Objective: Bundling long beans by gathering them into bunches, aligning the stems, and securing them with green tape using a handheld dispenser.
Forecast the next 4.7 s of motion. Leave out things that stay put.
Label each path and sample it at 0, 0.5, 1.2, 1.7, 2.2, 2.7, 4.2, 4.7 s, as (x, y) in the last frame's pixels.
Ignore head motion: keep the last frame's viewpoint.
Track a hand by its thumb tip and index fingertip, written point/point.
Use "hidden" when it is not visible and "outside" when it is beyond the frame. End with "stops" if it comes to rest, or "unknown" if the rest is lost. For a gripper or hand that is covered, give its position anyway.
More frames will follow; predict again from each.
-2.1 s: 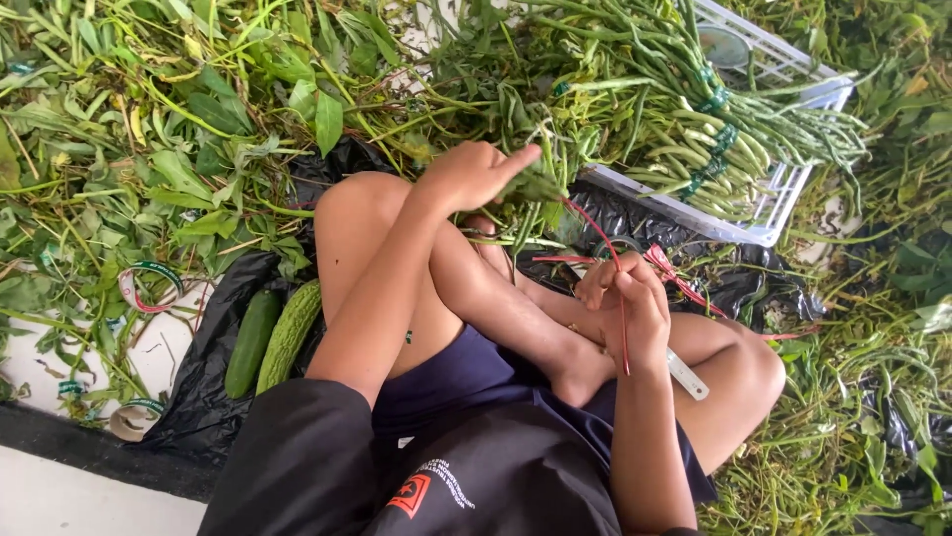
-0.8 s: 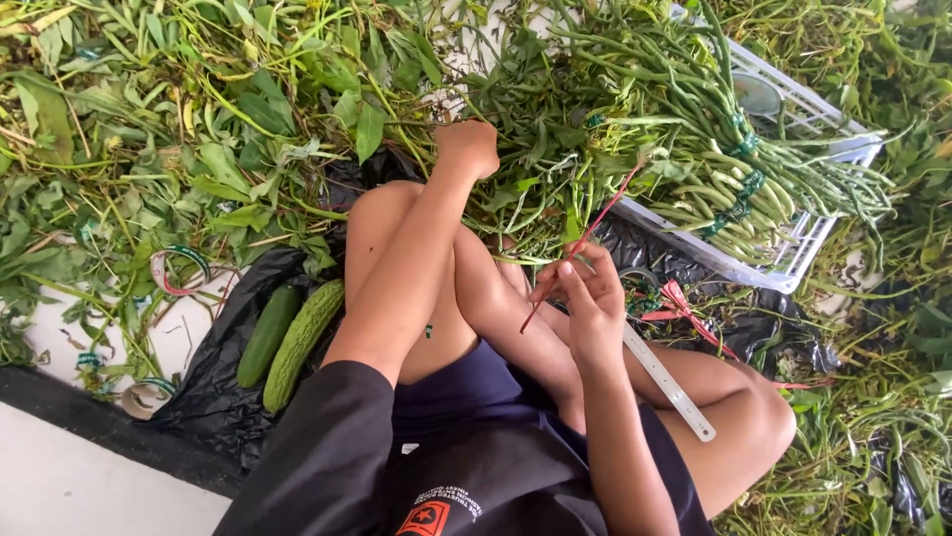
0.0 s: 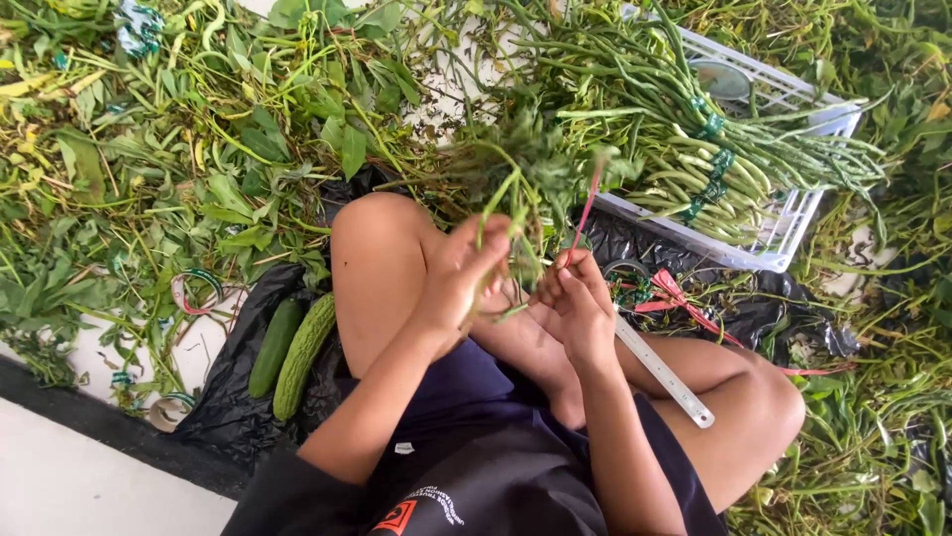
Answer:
bunch of leafy green and red stems: (580, 226) (601, 280) (631, 305) (614, 292) (652, 274) (672, 262) (662, 277) (637, 273)
thin curved green bean: (513, 310) (533, 297) (561, 325) (562, 328) (559, 328) (563, 331) hidden hidden
left hand: (509, 233)/(518, 227) (582, 306)/(590, 296) (579, 276)/(591, 256) (597, 274)/(605, 277) (572, 246)/(593, 256) (584, 281)/(594, 311) (624, 329)/(614, 319) (608, 309)/(616, 264)
right hand: (567, 268)/(559, 262) (620, 285)/(585, 280) (625, 343)/(606, 343) (601, 328)/(590, 352) (614, 304)/(608, 286) (631, 296)/(627, 289) (648, 281)/(630, 282) (643, 285)/(614, 262)

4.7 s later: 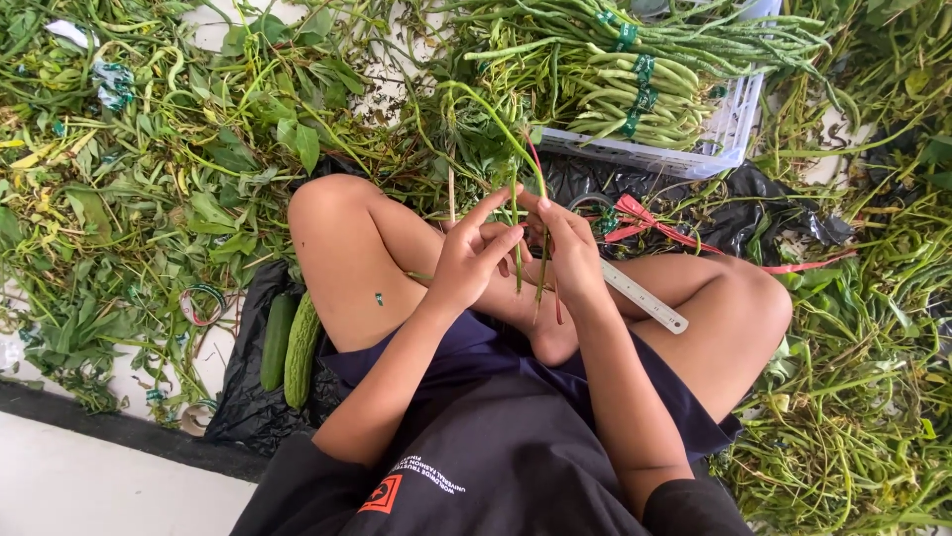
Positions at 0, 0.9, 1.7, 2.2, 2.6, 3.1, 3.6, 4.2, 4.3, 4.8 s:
bunch of leafy green and red stems: (538, 194) (551, 176) (389, 117) (322, 112) (324, 90) (325, 83) (396, 98) (431, 118) (441, 116) (484, 126)
left hand: (517, 232)/(518, 190) (507, 230)/(514, 228) (360, 63)/(382, 104) (322, 95)/(332, 96) (325, 83)/(359, 98) (330, 95)/(343, 120) (389, 113)/(433, 151) (437, 118)/(455, 141) (430, 114)/(459, 152) (476, 141)/(491, 152)
right hand: (545, 202)/(520, 190) (546, 197)/(531, 228) (467, 228)/(459, 234) (412, 192)/(399, 155) (417, 195)/(411, 164) (461, 137)/(442, 120) (420, 161)/(403, 151) (476, 207)/(471, 206) (507, 195)/(484, 206) (476, 196)/(477, 201)

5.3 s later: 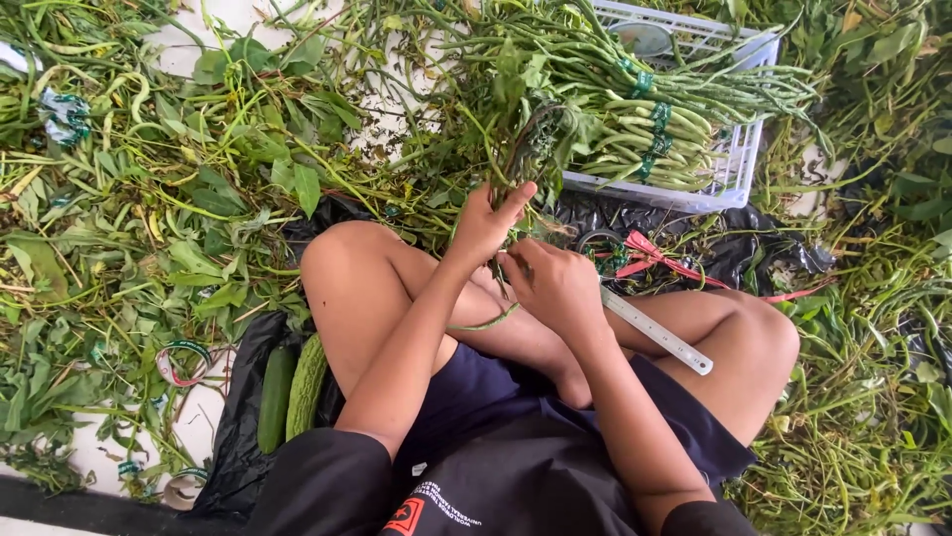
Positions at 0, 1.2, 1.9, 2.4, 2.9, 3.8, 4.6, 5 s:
bunch of leafy green and red stems: (518, 164) (541, 175) (530, 173) (493, 156) (484, 163) (495, 163) (503, 163) (488, 158)
left hand: (537, 186)/(520, 215) (526, 208)/(520, 205) (555, 210)/(543, 222) (484, 166)/(494, 198) (484, 170)/(500, 191) (492, 169)/(498, 173) (510, 179)/(509, 192) (490, 175)/(500, 181)
right hand: (506, 263)/(518, 262) (776, 227)/(779, 178) (530, 253)/(549, 191) (505, 264)/(516, 253) (504, 254)/(510, 249) (500, 264)/(525, 264) (508, 251)/(529, 263) (521, 246)/(528, 262)

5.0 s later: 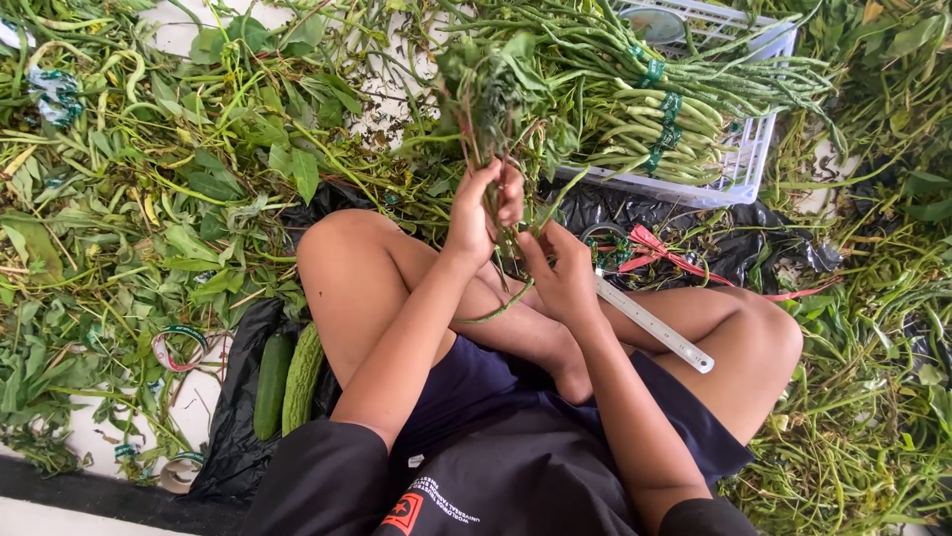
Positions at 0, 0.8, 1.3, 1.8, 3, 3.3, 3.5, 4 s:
bunch of leafy green and red stems: (491, 141) (510, 156) (504, 143) (512, 144) (439, 121) (247, 161) (199, 180) (206, 166)
left hand: (493, 159)/(503, 167) (535, 187)/(536, 203) (507, 170)/(527, 189) (531, 168)/(533, 194) (458, 158)/(477, 189) (259, 142)/(234, 111) (213, 158)/(209, 146) (215, 153)/(243, 144)
right hand: (523, 235)/(530, 251) (569, 217)/(548, 227) (608, 208)/(646, 144) (529, 242)/(547, 193) (463, 156)/(455, 127) (399, 170)/(393, 158) (366, 192)/(363, 176) (345, 179)/(354, 175)

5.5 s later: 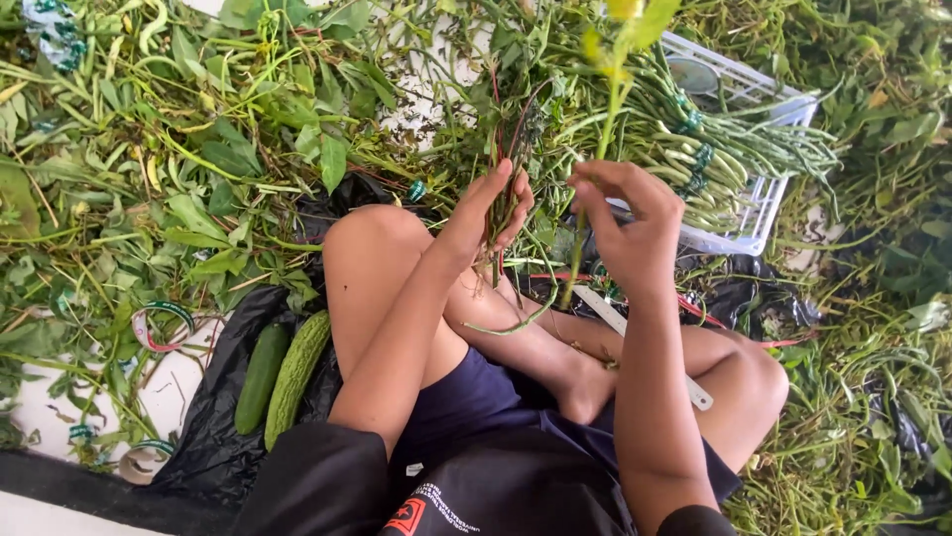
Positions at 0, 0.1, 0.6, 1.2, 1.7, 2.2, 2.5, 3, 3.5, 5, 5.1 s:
bunch of leafy green and red stems: (506, 156) (518, 159) (534, 163) (637, 220) (714, 255) (650, 225) (523, 162) (376, 155) (331, 150) stops
thin curved green bean: (521, 325) (521, 325) (521, 325) (521, 325) (521, 325) (521, 325) (521, 325) (521, 325) (522, 297) hidden hidden
tangled clump of green vines: hidden hidden hidden hidden hidden hidden (526, 230) (534, 202) (466, 160) (469, 157) (488, 145)
left hand: (499, 161)/(517, 193) (511, 173)/(527, 201) (545, 215)/(540, 217) (597, 294)/(590, 289) (633, 305)/(623, 300) (628, 300)/(621, 304) (546, 194)/(526, 239) (409, 147)/(413, 183) (374, 147)/(382, 183) (365, 149)/(373, 183) (365, 147)/(372, 182)
right hand: (578, 180)/(576, 167) (567, 174)/(567, 159) (535, 159)/(537, 137) (606, 237)/(578, 192) (712, 213)/(683, 221) (622, 215)/(615, 185) (566, 206)/(558, 180) (521, 248)/(553, 227) (507, 143)/(503, 133) (502, 160)/(508, 150) (524, 135)/(527, 120)

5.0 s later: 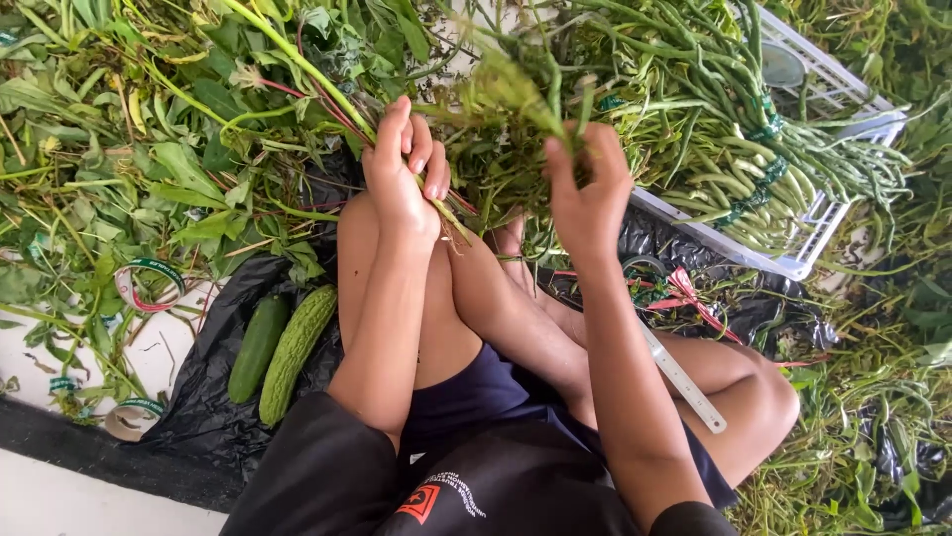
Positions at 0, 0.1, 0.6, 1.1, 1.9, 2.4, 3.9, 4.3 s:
bunch of leafy green and red stems: (350, 112) (348, 111) (311, 122) (323, 116) (327, 128) (322, 131) (311, 130) (310, 129)
tangled clump of green vines: (513, 134) (541, 125) hidden hidden hidden hidden hidden hidden
left hand: (396, 110)/(399, 151) (395, 108)/(399, 149) (368, 114)/(380, 147) (382, 104)/(389, 154) (378, 117)/(386, 160) (378, 119)/(387, 173) (375, 119)/(381, 169) (376, 125)/(382, 156)
right hand: (549, 141)/(559, 130) (584, 118)/(591, 101) (407, 26)/outside (490, 220)/(483, 172) (579, 81)/(578, 38) (495, 214)/(493, 153) (477, 188)/(487, 113) (486, 164)/(456, 63)

